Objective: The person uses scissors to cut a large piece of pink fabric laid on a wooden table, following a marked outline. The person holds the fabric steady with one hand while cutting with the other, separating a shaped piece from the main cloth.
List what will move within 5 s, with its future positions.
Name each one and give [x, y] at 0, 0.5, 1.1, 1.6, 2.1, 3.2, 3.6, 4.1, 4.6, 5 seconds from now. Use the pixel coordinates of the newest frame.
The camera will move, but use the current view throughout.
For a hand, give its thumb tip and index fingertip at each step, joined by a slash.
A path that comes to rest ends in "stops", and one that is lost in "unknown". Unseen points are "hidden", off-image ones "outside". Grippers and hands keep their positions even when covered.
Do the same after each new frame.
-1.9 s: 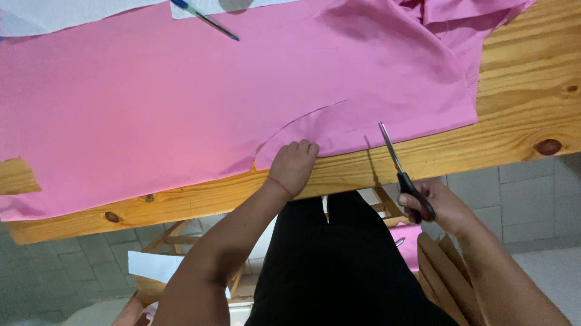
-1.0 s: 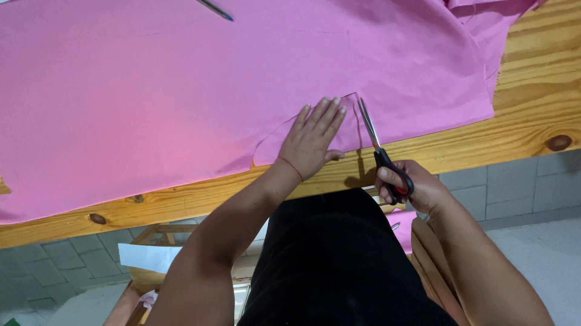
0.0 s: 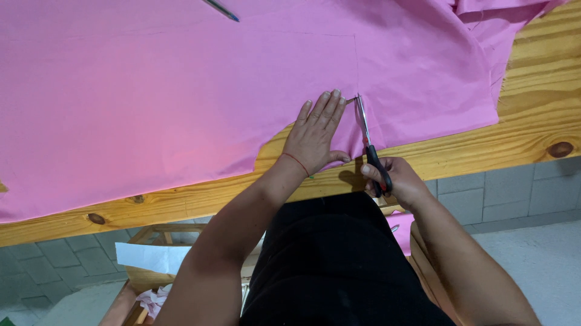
black-handled scissors: [369, 147] [364, 137] [361, 135] [362, 135] [362, 128] [361, 118] [362, 116] [361, 110] [360, 102] [360, 95]
right hand: [357, 166]/[368, 181] [352, 157]/[361, 170] [345, 153]/[354, 165] [346, 153]/[355, 165] [346, 145]/[354, 158] [348, 134]/[357, 150] [347, 134]/[356, 151] [346, 127]/[354, 143] [345, 119]/[354, 136] [346, 112]/[356, 130]

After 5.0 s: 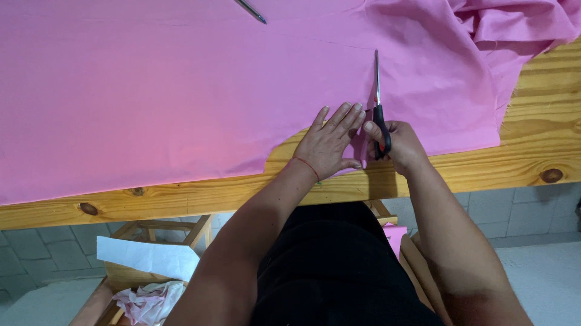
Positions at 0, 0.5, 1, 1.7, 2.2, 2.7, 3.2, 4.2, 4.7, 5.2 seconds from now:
black-handled scissors: [379, 107] [378, 106] [378, 105] [384, 108] [427, 159] [532, 135] [443, 69] [423, 56] [418, 54] [418, 54]
left hand: [362, 169]/[365, 114] [363, 168]/[364, 114] [362, 168]/[365, 115] [361, 169]/[364, 115] [333, 155]/[341, 150] [477, 109]/[494, 81] [394, 134]/[383, 90] [396, 135]/[378, 85] stops
right hand: [364, 121]/[370, 139] [361, 120]/[367, 138] [364, 119]/[369, 137] [367, 127]/[378, 143] [414, 188]/[428, 194] [508, 180]/[510, 156] [458, 96]/[494, 87] [444, 77]/[445, 77] [439, 73]/[451, 70] [439, 74]/[451, 67]

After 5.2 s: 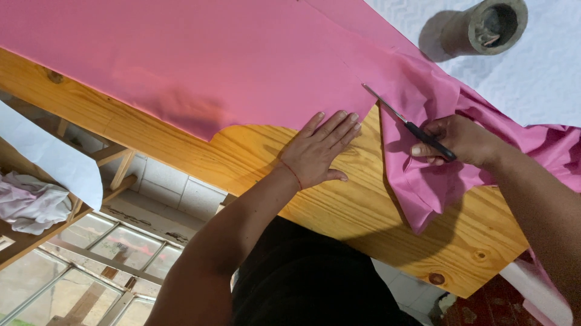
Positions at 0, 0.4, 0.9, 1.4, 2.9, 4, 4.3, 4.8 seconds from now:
black-handled scissors: [407, 123] [401, 120] [400, 118] [395, 114] [390, 110] [380, 100] [379, 98] [375, 94]
right hand: [411, 152]/[423, 153] [404, 149]/[418, 149] [400, 146]/[420, 153] [397, 145]/[417, 148] [388, 139]/[413, 145] [378, 130]/[397, 128] [377, 129]/[391, 126] [373, 124]/[390, 123]

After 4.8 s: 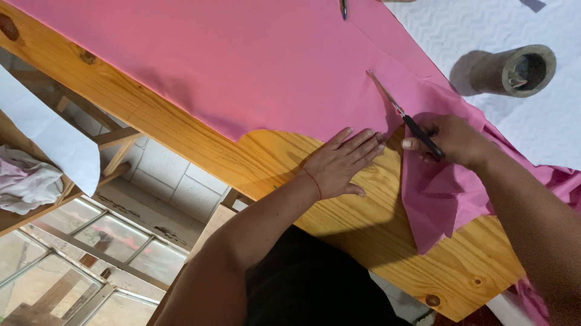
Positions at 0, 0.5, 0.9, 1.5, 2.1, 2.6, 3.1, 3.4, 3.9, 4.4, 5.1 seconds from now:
black-handled scissors: [406, 118] [401, 110] [398, 106] [396, 99] [391, 91] [387, 85] [385, 79] [381, 75] [377, 68] [374, 62] [368, 55]
left hand: [365, 195]/[382, 147] [364, 195]/[382, 147] [362, 195]/[382, 147] [362, 194]/[381, 145] [365, 200]/[381, 145] [363, 200]/[380, 145] [363, 200]/[380, 145] [365, 199]/[381, 145] [365, 193]/[379, 145] [360, 161]/[378, 143] [370, 171]/[380, 146]
right hand: [400, 145]/[416, 147] [396, 139]/[407, 140] [395, 134]/[410, 138] [393, 128]/[411, 133] [382, 122]/[403, 126] [380, 116]/[401, 120] [383, 111]/[400, 115] [377, 104]/[396, 107] [370, 99]/[390, 103] [369, 92]/[387, 96] [363, 84]/[384, 91]

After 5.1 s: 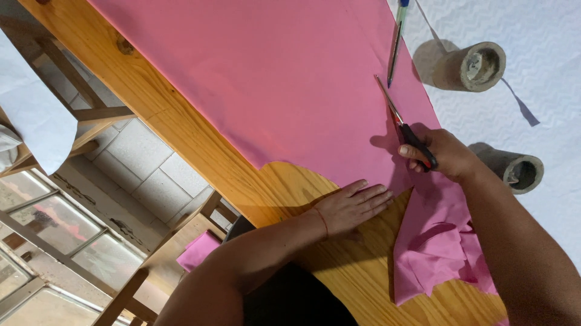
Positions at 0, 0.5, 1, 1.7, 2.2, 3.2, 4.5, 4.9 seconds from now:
black-handled scissors: [402, 124] [401, 117] [399, 112] [396, 105] [394, 99] [389, 86] [384, 72] [381, 64]
left hand: [374, 222]/[390, 202] [374, 221]/[386, 205] [359, 242]/[390, 199] stops
right hand: [393, 148]/[408, 158] [392, 142]/[407, 150] [396, 139]/[405, 142] [393, 132]/[403, 133] [390, 125]/[400, 127] [385, 113]/[397, 119] [381, 98]/[395, 103] [378, 89]/[390, 97]

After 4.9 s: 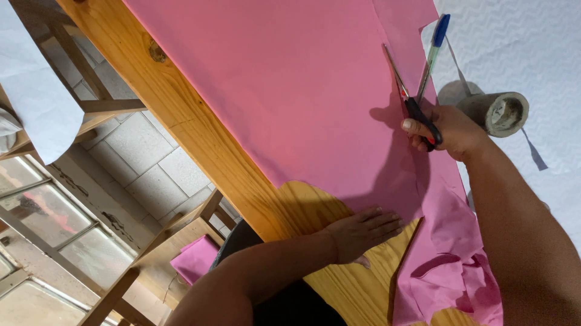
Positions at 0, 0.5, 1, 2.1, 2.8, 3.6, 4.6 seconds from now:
black-handled scissors: [409, 99] [405, 91] [403, 86] [402, 79] [400, 89] [395, 85] [392, 74]
left hand: [367, 270]/[400, 230] [366, 271]/[400, 228] [365, 271]/[400, 228] [367, 289]/[406, 242] [310, 113]/[351, 52] [311, 109]/[350, 46] [310, 109]/[350, 46]
right hand: [404, 123]/[413, 131] [400, 117]/[412, 126] [398, 111]/[409, 121] [394, 104]/[407, 112] [391, 118]/[415, 125] [388, 112]/[414, 117] [381, 101]/[408, 106]

